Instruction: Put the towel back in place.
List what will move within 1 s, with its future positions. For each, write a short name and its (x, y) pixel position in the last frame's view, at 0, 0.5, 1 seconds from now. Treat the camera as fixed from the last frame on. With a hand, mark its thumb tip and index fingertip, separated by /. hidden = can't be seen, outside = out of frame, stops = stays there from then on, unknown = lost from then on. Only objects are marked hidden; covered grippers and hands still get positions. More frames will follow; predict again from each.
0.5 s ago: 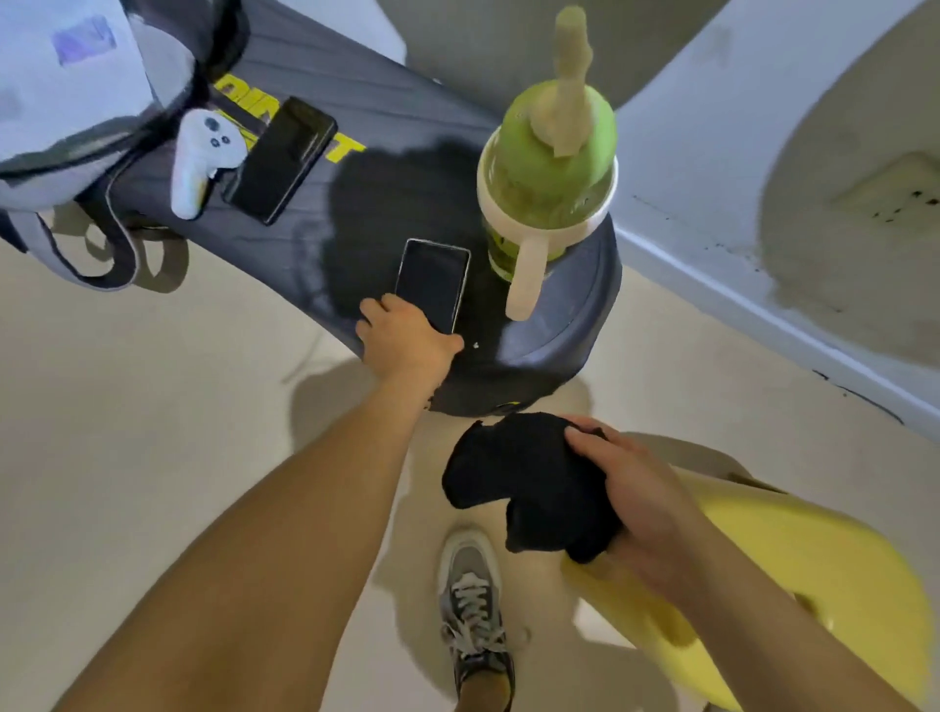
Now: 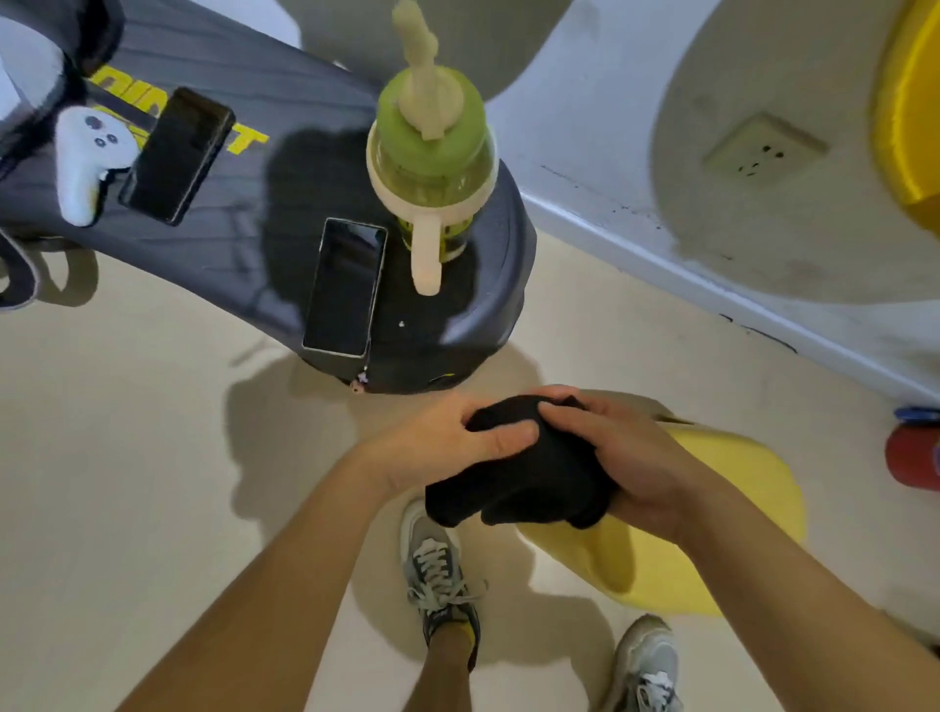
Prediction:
black towel: (524, 470) (862, 417) (718, 521)
left hand: (537, 421)/(547, 423) (726, 431)/(754, 419) (624, 592)/(663, 562)
right hand: (540, 404)/(512, 406) outside (807, 621)/(773, 607)

